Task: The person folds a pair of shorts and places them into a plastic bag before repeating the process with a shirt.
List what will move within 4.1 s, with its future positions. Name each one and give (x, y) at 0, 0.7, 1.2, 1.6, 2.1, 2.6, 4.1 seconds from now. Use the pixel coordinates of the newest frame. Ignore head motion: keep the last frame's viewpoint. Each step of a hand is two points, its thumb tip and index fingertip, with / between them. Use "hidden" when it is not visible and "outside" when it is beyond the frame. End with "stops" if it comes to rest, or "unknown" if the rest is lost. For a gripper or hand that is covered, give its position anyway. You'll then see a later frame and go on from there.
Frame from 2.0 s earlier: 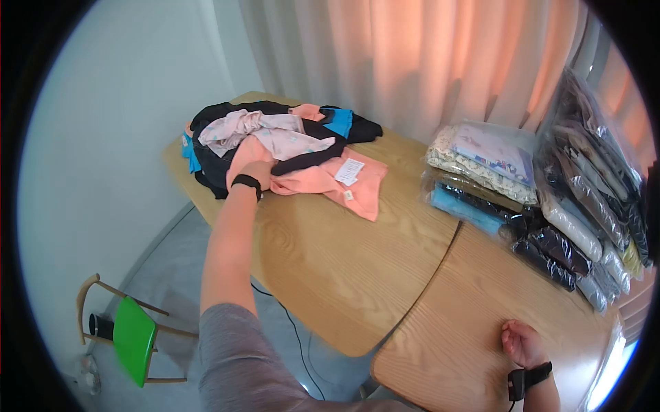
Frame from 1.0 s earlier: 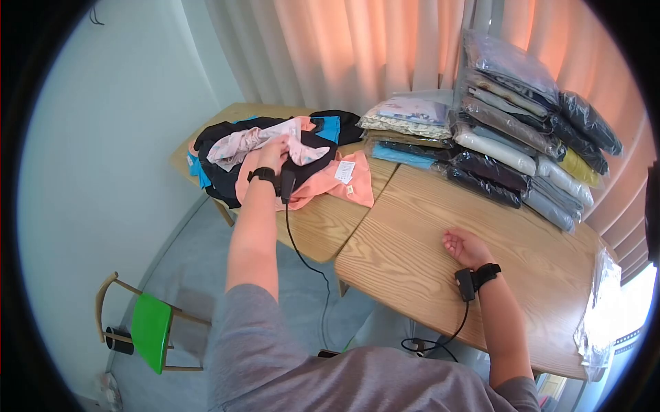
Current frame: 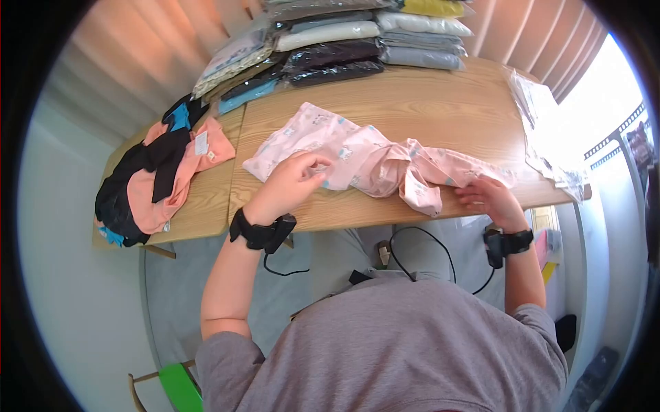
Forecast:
pink patterned long-sleeve shirt: (371, 160) (388, 126) (355, 92) (379, 57) (402, 56) (393, 47) (416, 137)
left hand: (323, 178)/(328, 164) (371, 84)/(376, 81) outside outside outside outside (436, 194)/(438, 164)
right hand: (477, 179)/(466, 183) (485, 130)/(465, 129) (374, 164)/(398, 123) (384, 103)/(405, 76) unknown

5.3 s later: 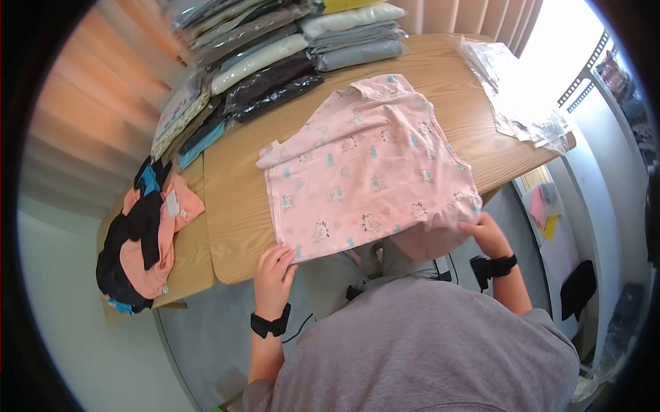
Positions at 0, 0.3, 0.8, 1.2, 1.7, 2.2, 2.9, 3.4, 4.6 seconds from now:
pink patterned long-sleeve shirt: (366, 175) (363, 176) (360, 168) (360, 168) (368, 166) (390, 163) (374, 166) (372, 168) (400, 161)
left hand: (294, 268)/(293, 254) (280, 265)/(279, 260) (276, 212)/(272, 216) (276, 223)/(268, 212) (439, 242)/(432, 215) (369, 132)/(371, 130) (285, 246)/(279, 217) (270, 207)/(264, 200) (379, 111)/(374, 99)
right hand: (457, 228)/(451, 222) (486, 203)/(474, 195) (455, 162)/(444, 160) (450, 181)/(444, 179) (461, 166)/(447, 168) (478, 165)/(463, 172) (483, 171)/(471, 183) (486, 168)/(472, 184) (468, 183)/(474, 184)

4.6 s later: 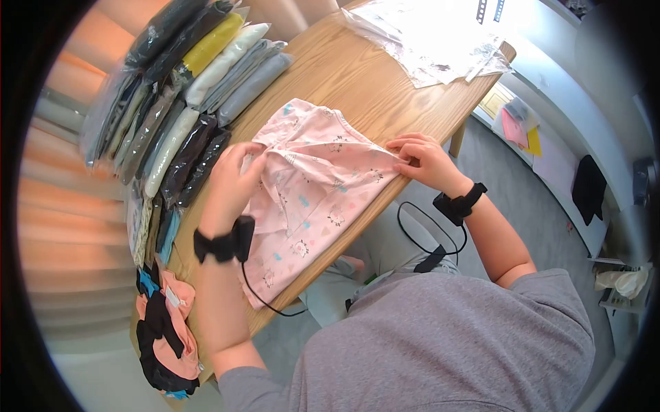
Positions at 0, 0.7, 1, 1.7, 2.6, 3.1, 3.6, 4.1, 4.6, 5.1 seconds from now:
pink patterned long-sleeve shirt: (309, 191) (289, 209) (300, 195) (289, 216) (285, 221) (282, 224) (275, 229) (288, 217) (284, 213) (297, 207)
left hand: (262, 159)/(255, 148) (236, 254)/(228, 246) (255, 205)/(250, 202) (184, 209)/(183, 205) (260, 307)/(259, 302) (260, 320)/(255, 309) (269, 309)/(255, 286) (228, 261)/(223, 249) (219, 242)/(217, 238) (213, 231)/(210, 226)
right hand: (398, 168)/(406, 165) (395, 166)/(402, 158) (393, 166)/(400, 160) (395, 160)/(399, 154) (394, 161)/(392, 157) (394, 165)/(382, 154) (352, 226)/(324, 197) (244, 152)/(242, 138) (245, 83)/(251, 76) (271, 97)/(292, 98)

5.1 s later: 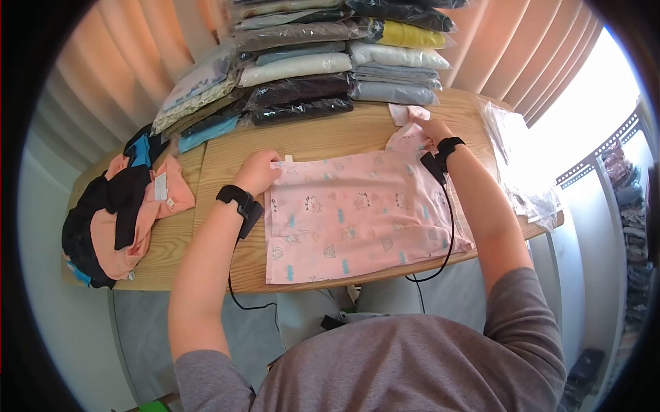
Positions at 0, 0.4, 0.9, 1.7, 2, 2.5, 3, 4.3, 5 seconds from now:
pink patterned long-sleeve shirt: (363, 214) (360, 210) (368, 229) (369, 234) (368, 224) (404, 236) (392, 221) (371, 226) (360, 233)
left hand: (277, 170)/(278, 163) (270, 171)/(269, 165) (269, 215)/(275, 212) (379, 200)/(415, 177) (429, 221)/(457, 217) (434, 213)/(442, 205) (407, 261)/(410, 247) (266, 200)/(262, 191) (283, 231)/(269, 229)
right hand: (409, 117)/(418, 131) (458, 112)/(448, 111) (466, 176)/(460, 177) (442, 244)/(435, 238) (438, 251)/(418, 242) (474, 218)/(460, 212) (458, 189)/(447, 181) (446, 188)/(449, 189) (389, 243)/(396, 212)

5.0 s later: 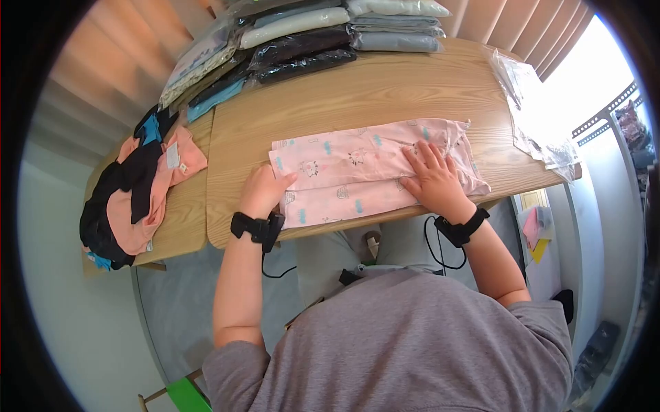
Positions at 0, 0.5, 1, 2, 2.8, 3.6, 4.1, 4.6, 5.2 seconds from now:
pink patterned long-sleeve shirt: (371, 172) (373, 171) (374, 171) (370, 174) (377, 171) (352, 174) (342, 177) (361, 158) (400, 157)
left hand: (294, 176)/(281, 176) (271, 155)/(266, 160) (274, 139)/(267, 141) (285, 158)/(270, 169) (286, 158)/(271, 169) (253, 164)/(264, 163) (246, 186)/(257, 188) (318, 115)/(322, 113) (429, 132)/(425, 137)
right hand: (403, 181)/(407, 150) (404, 183)/(408, 151) (406, 182)/(410, 152) (438, 127)/(444, 129) (425, 166)/(438, 140) (365, 198)/(369, 169) (356, 203)/(358, 172) (347, 214)/(345, 179) (390, 204)/(394, 177)

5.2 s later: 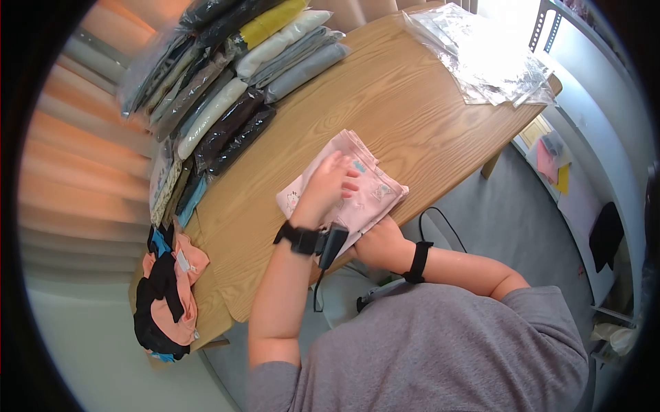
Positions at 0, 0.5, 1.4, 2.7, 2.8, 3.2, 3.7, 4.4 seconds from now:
pink patterned long-sleeve shirt: (343, 191) (321, 203) (341, 190) stops
stack of clear plastic bags: (483, 57) (483, 57) (483, 57) (483, 61) (480, 70) (477, 82) (482, 82) (475, 74)
left hand: (347, 160)/(352, 163) (305, 228)/(298, 202) (335, 250)/(310, 189) (335, 250)/(309, 188) unknown
right hand: (346, 243)/(338, 217) (359, 238)/(356, 225) (373, 224)/(350, 193) (471, 102)/(465, 102) (459, 120)/(456, 121) (521, 124)/(543, 112) (560, 111)/(556, 110) (547, 96)/(550, 96)

